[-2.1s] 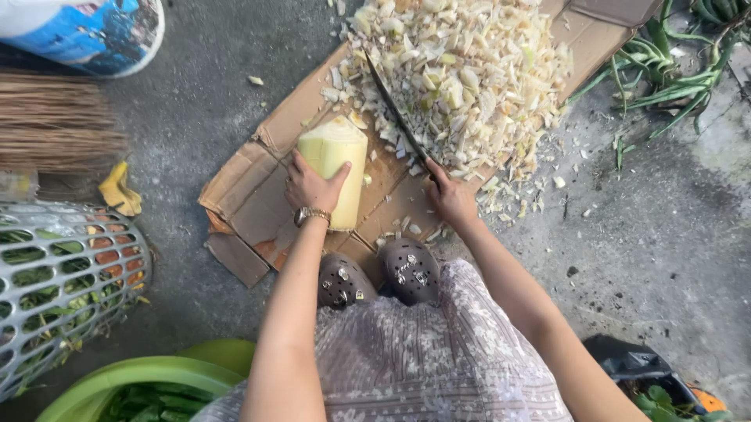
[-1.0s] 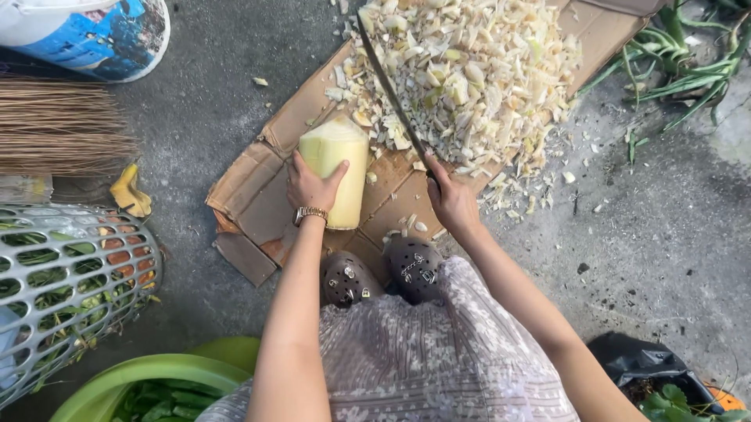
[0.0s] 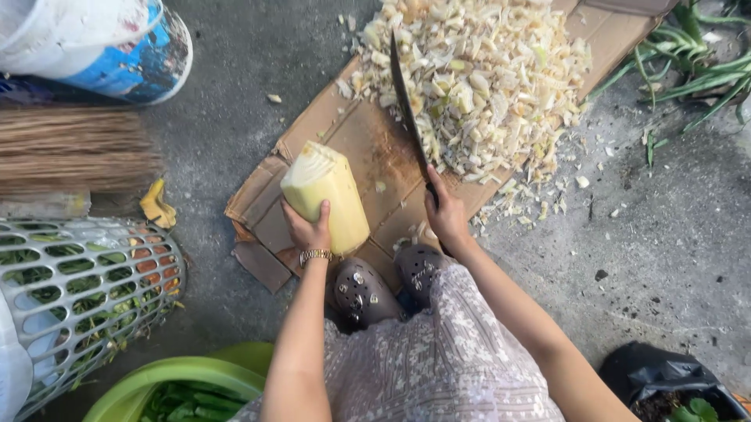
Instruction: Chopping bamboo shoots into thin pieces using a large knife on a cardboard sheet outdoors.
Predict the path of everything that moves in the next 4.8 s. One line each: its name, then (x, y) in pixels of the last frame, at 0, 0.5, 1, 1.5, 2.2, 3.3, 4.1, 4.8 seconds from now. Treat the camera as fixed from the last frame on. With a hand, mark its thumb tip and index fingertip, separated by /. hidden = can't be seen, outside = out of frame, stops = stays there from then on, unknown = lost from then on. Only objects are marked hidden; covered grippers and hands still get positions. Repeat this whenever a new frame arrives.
large black knife: (412, 129) (404, 138) (407, 115) (410, 117) (412, 134) (433, 180) (413, 154) (396, 159)
pale yellow bamboo shoot: (327, 199) (326, 199) (332, 186) (350, 182) (329, 190) (381, 184) (382, 180) (377, 199)
left hand: (330, 200)/(280, 192) (328, 199)/(279, 194) (340, 180)/(287, 181) (375, 177)/(317, 165) (330, 187)/(288, 176) (407, 197)/(362, 151) (409, 193)/(363, 158) (391, 203)/(345, 165)
right hand: (427, 194)/(431, 164) (419, 181)/(423, 157) (437, 170)/(433, 146) (437, 169)/(435, 144) (441, 186)/(439, 162) (460, 228)/(477, 198) (432, 185)/(424, 159) (426, 203)/(421, 178)

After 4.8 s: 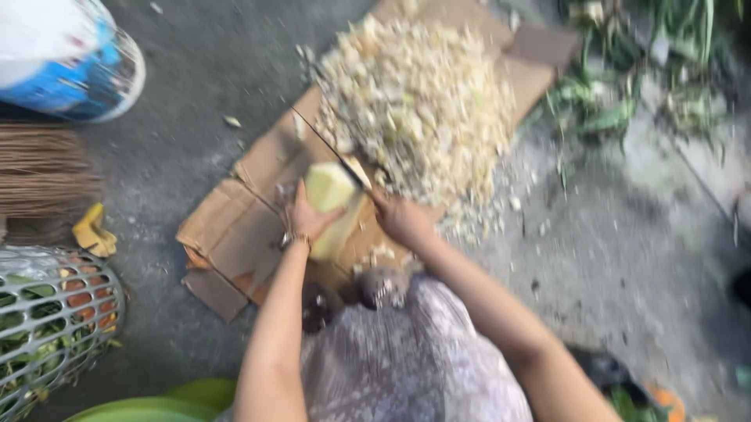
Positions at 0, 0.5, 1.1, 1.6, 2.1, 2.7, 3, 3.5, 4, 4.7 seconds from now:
large black knife: (347, 168) (350, 154) (362, 159) (372, 172) (357, 164) (372, 166) (374, 172) (378, 177) (369, 174) (344, 148)
pale yellow bamboo shoot: (332, 207) (336, 191) (333, 197) (322, 181) (322, 190) (339, 211) (345, 208) (342, 201) (336, 200) (335, 201)
left hand: (346, 211)/(298, 176) (346, 196)/(303, 161) (344, 202)/(317, 170) (351, 199)/(307, 155) (341, 198)/(294, 156) (350, 211)/(313, 182) (359, 213)/(333, 177) (377, 211)/(332, 168) (371, 215)/(325, 165) (363, 206)/(320, 162)
right hand: (379, 208)/(372, 185) (389, 196)/(381, 176) (398, 216)/(392, 187) (406, 246)/(401, 206) (399, 226)/(386, 191) (412, 209)/(400, 170) (420, 241)/(408, 201) (423, 237)/(406, 203) (414, 225)/(389, 192) (395, 195)/(372, 169)

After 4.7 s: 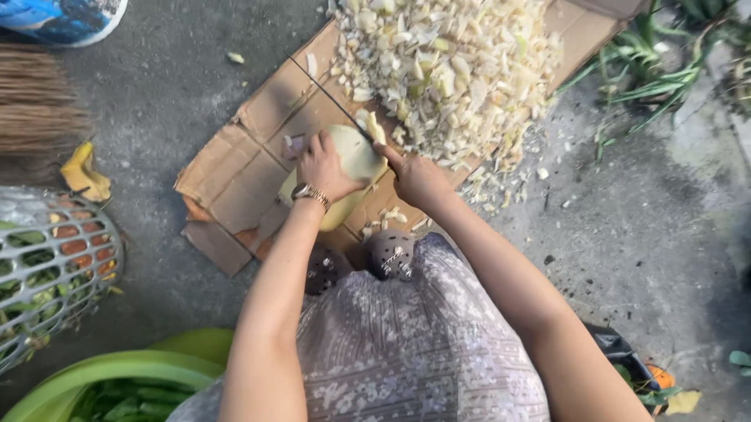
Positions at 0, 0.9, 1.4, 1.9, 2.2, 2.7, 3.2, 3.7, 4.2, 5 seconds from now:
large black knife: (350, 117) (383, 118) (413, 111) (375, 125) (369, 138) (394, 142) (391, 136) (374, 153) (387, 139) (359, 128)
pale yellow bamboo shoot: (337, 175) (341, 174) (337, 175) (335, 172) (334, 174) (341, 164) (324, 179) (320, 171) (317, 171) (311, 168)
left hand: (366, 183)/(323, 131) (371, 187)/(324, 134) (368, 191)/(322, 137) (369, 183)/(314, 132) (367, 183)/(318, 130) (370, 175)/(320, 123) (353, 185)/(303, 133) (338, 175)/(286, 126) (339, 169)/(281, 130) (333, 163)/(272, 132)
right hand: (402, 175)/(379, 143) (411, 198)/(422, 184) (427, 195)/(439, 174) (422, 202)/(427, 182) (409, 201)/(413, 182) (408, 187)/(418, 169) (436, 185)/(438, 168) (412, 203)/(413, 185) (400, 175)/(414, 168) (392, 190)/(405, 187)

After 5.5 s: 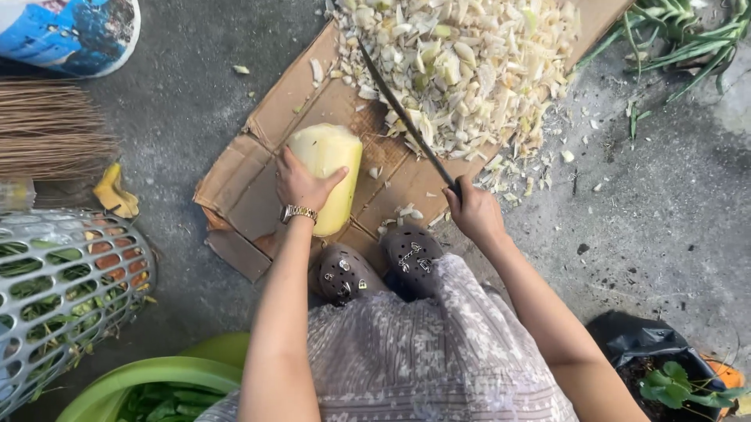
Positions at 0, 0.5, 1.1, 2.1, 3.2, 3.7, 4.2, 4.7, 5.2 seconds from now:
large black knife: (413, 131) (410, 119) (411, 125) (401, 138) (393, 105) (393, 110) (387, 136) (409, 209) (453, 122)
pale yellow bamboo shoot: (323, 177) (328, 180) (324, 177) (318, 182) (324, 177) (321, 174) (318, 175) (279, 193) (296, 189)
left hand: (346, 171)/(286, 147) (354, 170)/(291, 147) (349, 169)/(287, 143) (340, 174)/(276, 150) (348, 168)/(286, 146) (346, 164)/(283, 143) (337, 166)/(279, 145) (270, 187)/(241, 178) (303, 180)/(260, 161)
right hand: (446, 191)/(459, 189) (440, 184)/(454, 182) (436, 174)/(451, 169) (430, 179)/(445, 177) (423, 166)/(439, 163) (422, 173)/(439, 167) (415, 183)/(431, 171) (451, 234)/(460, 230) (484, 172)/(494, 175)

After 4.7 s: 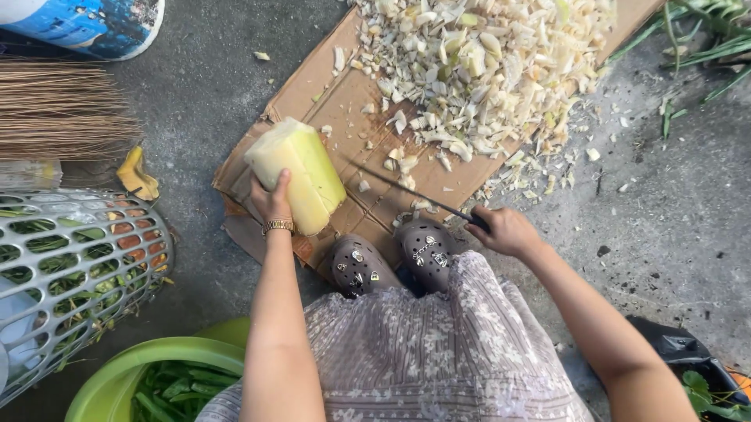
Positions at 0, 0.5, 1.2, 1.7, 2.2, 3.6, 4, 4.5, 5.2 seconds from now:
large black knife: (425, 198) (476, 110) (433, 112) (419, 118) (435, 110) (457, 194) (475, 202) (492, 212) (426, 171)
pale yellow bamboo shoot: (296, 176) (313, 172) (355, 164) (356, 161) (354, 165) (337, 170) (334, 170) (336, 172) (377, 183)
left hand: (287, 169)/(258, 158) (320, 164)/(278, 142) (390, 160)/(326, 131) (389, 157)/(324, 127) (388, 158)/(323, 129) (353, 169)/(295, 141) (347, 166)/(294, 136) (351, 163)/(299, 134) (392, 174)/(344, 146)
right hand: (467, 225)/(476, 222) (505, 163)/(516, 167) (457, 164)/(474, 162) (446, 171)/(462, 170) (459, 163)/(474, 164) (502, 227)/(504, 224) (521, 216)/(528, 215) (530, 228)/(535, 225) (478, 246)/(480, 224)

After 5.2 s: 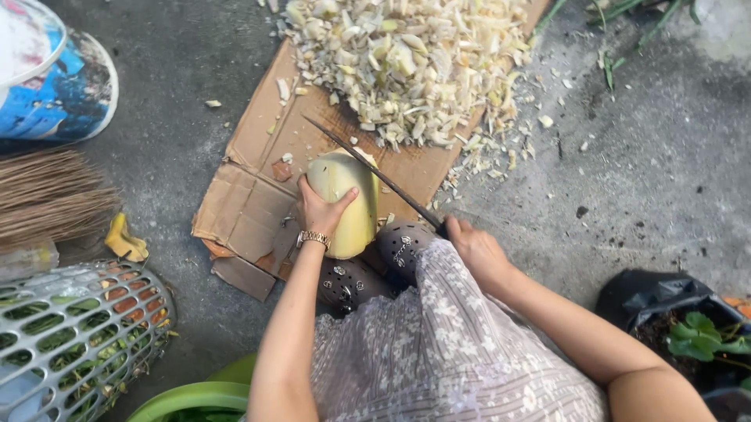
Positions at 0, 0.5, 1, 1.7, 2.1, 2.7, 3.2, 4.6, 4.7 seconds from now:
large black knife: (387, 181) (400, 196) (358, 163) (352, 163) (364, 165) (376, 173) (370, 151) (357, 156) (366, 146)
pale yellow bamboo shoot: (344, 203) (349, 198) (346, 194) (347, 191) (345, 202) (342, 191) (341, 190) (335, 187) (337, 178)
left hand: (355, 191)/(305, 174) (358, 188)/(323, 166) (374, 195)/(312, 168) (362, 186)/(307, 174) (345, 181)/(303, 178) (331, 176)/(303, 172) (323, 168)/(304, 157) (347, 170)/(296, 151) (346, 173)/(297, 153)
right hand: (453, 243)/(451, 221) (452, 256)/(463, 230) (404, 220)/(417, 213) (388, 198)/(403, 189) (396, 196)/(408, 202) (400, 202)/(413, 192) (417, 179)/(428, 179) (397, 187)/(406, 180) (402, 183)/(411, 180)

